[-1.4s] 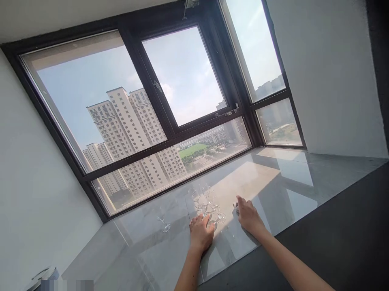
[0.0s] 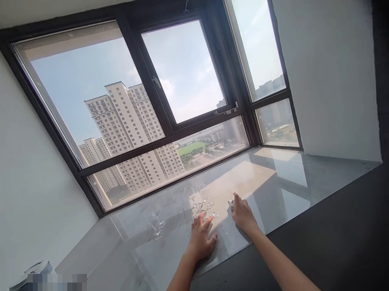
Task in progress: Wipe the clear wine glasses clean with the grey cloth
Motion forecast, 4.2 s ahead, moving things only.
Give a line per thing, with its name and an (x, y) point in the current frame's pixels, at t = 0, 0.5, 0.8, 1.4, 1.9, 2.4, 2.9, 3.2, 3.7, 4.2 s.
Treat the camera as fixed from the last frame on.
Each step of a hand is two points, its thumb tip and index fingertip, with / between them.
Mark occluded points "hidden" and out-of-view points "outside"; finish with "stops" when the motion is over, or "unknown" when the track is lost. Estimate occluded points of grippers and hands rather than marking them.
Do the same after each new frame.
clear wine glass: (201, 209) (193, 226) (154, 242) (150, 243) stops
clear wine glass: (194, 194) (194, 194) (194, 194) (194, 194) (192, 198) (178, 206) (172, 208) stops
clear wine glass: hidden (199, 208) (199, 208) (199, 208) (199, 208) (199, 208) (199, 208) (200, 202) (179, 213) (174, 217)
left hand: (214, 237)/(213, 219) (203, 256)/(202, 236) (163, 271)/(164, 253) (171, 259)/(172, 257) (202, 215)/(197, 206) (191, 217)/(184, 214) (197, 221)/(194, 214) (217, 220)/(212, 207) (191, 231)/(186, 221) (185, 237)/(178, 228)

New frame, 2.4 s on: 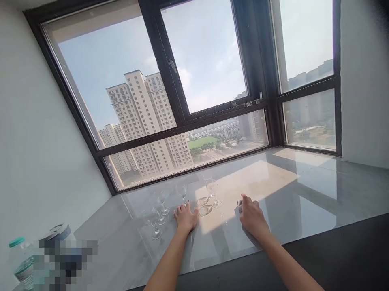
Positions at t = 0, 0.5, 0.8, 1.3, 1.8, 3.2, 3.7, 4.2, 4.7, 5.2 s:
grey cloth: (240, 206) (239, 205) (239, 206) (240, 206) (240, 207) (240, 207) (236, 206) (236, 203) (208, 209) (225, 199)
clear wine glass: (205, 202) (205, 202) (206, 196) (184, 203) (179, 206) stops
clear wine glass: (206, 192) (206, 192) (206, 192) (206, 192) (206, 192) (176, 221) (190, 216) (205, 213) (202, 213) (211, 210)
left hand: (195, 208)/(189, 204) (201, 213)/(198, 207) (222, 216)/(219, 202) (194, 222)/(190, 211) (187, 227)/(181, 217) (183, 245)/(181, 229) (197, 236)/(200, 233) (200, 215)/(203, 209) (199, 216)/(205, 216) (201, 212)/(206, 210)
right hand: (248, 209)/(242, 196) (247, 209)/(241, 196) (247, 209)/(242, 195) (247, 209)/(242, 196) (246, 209)/(242, 196) (247, 208)/(242, 196) (238, 209)/(236, 194) (243, 213)/(234, 198) (216, 212)/(205, 202) (231, 203)/(224, 187)

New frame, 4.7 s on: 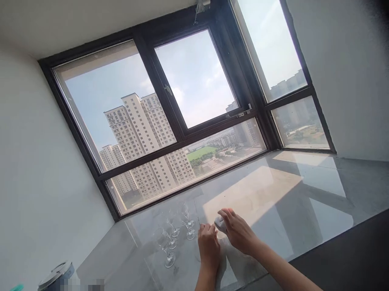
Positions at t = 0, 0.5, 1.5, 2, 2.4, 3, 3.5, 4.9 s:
grey cloth: (221, 224) (236, 211) (237, 216) (245, 207) (246, 208) (245, 208) (244, 210) (229, 219)
clear wine glass: (188, 225) (188, 225) (188, 225) (188, 225) (188, 225) (188, 225) (189, 221) (216, 222)
clear wine glass: (216, 229) (225, 223) (220, 228) (219, 220) (216, 206) (213, 203) stops
left hand: (213, 233)/(219, 233) (214, 229)/(219, 226) (214, 230)/(218, 224) (213, 228)/(217, 227) (218, 217)/(220, 214) (190, 227)/(189, 225) (189, 228)/(185, 223) (207, 229)/(213, 223)
right hand: (229, 227)/(217, 216) (243, 215)/(233, 198) (244, 220)/(238, 204) (246, 212)/(248, 200) (249, 211)/(249, 198) (248, 213)/(248, 199) (249, 214)/(247, 200) (234, 225)/(229, 206)

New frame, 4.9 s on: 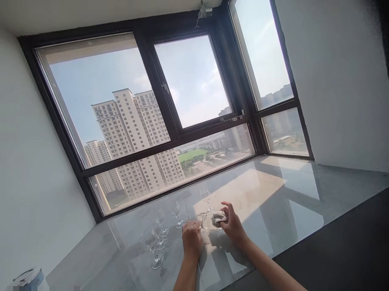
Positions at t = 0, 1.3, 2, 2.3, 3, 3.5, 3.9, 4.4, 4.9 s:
grey cloth: (219, 218) (226, 211) (224, 212) (223, 212) (219, 219) (217, 222) (230, 212) (246, 222) (247, 222)
clear wine glass: (177, 213) (177, 213) (176, 211) (201, 218) (210, 226) (213, 223) (206, 215) (210, 214) (211, 212)
clear wine glass: (207, 221) (208, 207) (205, 212) stops
left hand: (197, 230)/(203, 224) (207, 214)/(205, 212) (182, 217)/(182, 211) (195, 226)/(195, 219) (201, 231)/(206, 230) (205, 229)/(209, 222) (205, 231)/(208, 224) (218, 231)/(217, 221) (219, 225)/(218, 217)
right hand: (225, 224)/(221, 206) (231, 217)/(231, 201) (231, 218)/(229, 202) (231, 219)/(228, 202) (225, 222)/(220, 209) (224, 227)/(219, 209) (233, 217)/(235, 202) (252, 225)/(248, 210) (253, 225)/(249, 210)

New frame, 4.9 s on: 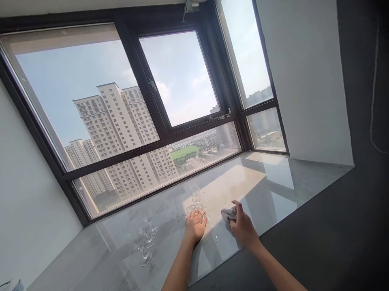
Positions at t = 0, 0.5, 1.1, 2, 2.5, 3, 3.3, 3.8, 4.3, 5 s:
grey cloth: (229, 214) (229, 213) (231, 214) (196, 244) (188, 217) (189, 227) (216, 227) (225, 223) stops
clear wine glass: (141, 248) (141, 248) (141, 246) (178, 238) (177, 234) (176, 235) (171, 232) (165, 236) (182, 211) (185, 202)
clear wine glass: (196, 208) (194, 219) stops
left hand: (205, 219)/(205, 212) (198, 220)/(198, 217) (144, 245)/(132, 248) (168, 244)/(172, 235) (169, 242)/(173, 238) (167, 242)/(171, 236) (167, 241)/(170, 240) (171, 240)/(169, 245) (186, 224)/(187, 229) (189, 212)/(186, 209)
right hand: (234, 217)/(231, 204) (235, 216)/(232, 204) (235, 216)/(233, 204) (207, 247)/(194, 236) (196, 225)/(189, 211) (191, 229)/(193, 213) (222, 230)/(215, 215) (231, 224)/(225, 211) stops

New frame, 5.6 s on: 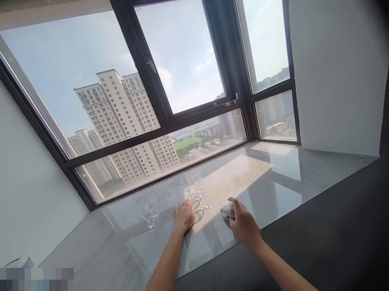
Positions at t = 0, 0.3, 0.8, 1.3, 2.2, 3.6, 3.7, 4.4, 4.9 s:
grey cloth: (227, 211) (228, 211) (228, 211) (229, 210) (186, 210) (217, 216) stops
clear wine glass: (148, 218) (148, 218) (148, 218) (161, 215) (180, 220) (173, 215) (174, 214) (181, 196) (181, 196)
left hand: (192, 210)/(194, 202) (181, 211)/(184, 204) (149, 224)/(139, 220) (163, 221)/(166, 217) (170, 221)/(175, 220) (178, 222)/(178, 224) (180, 221)/(179, 224) (189, 202)/(183, 204) (189, 211)/(194, 208)
right hand: (235, 214)/(229, 201) (235, 213)/(229, 200) (234, 213)/(229, 201) (235, 213)/(229, 201) (195, 217)/(187, 202) (224, 219)/(219, 207) stops

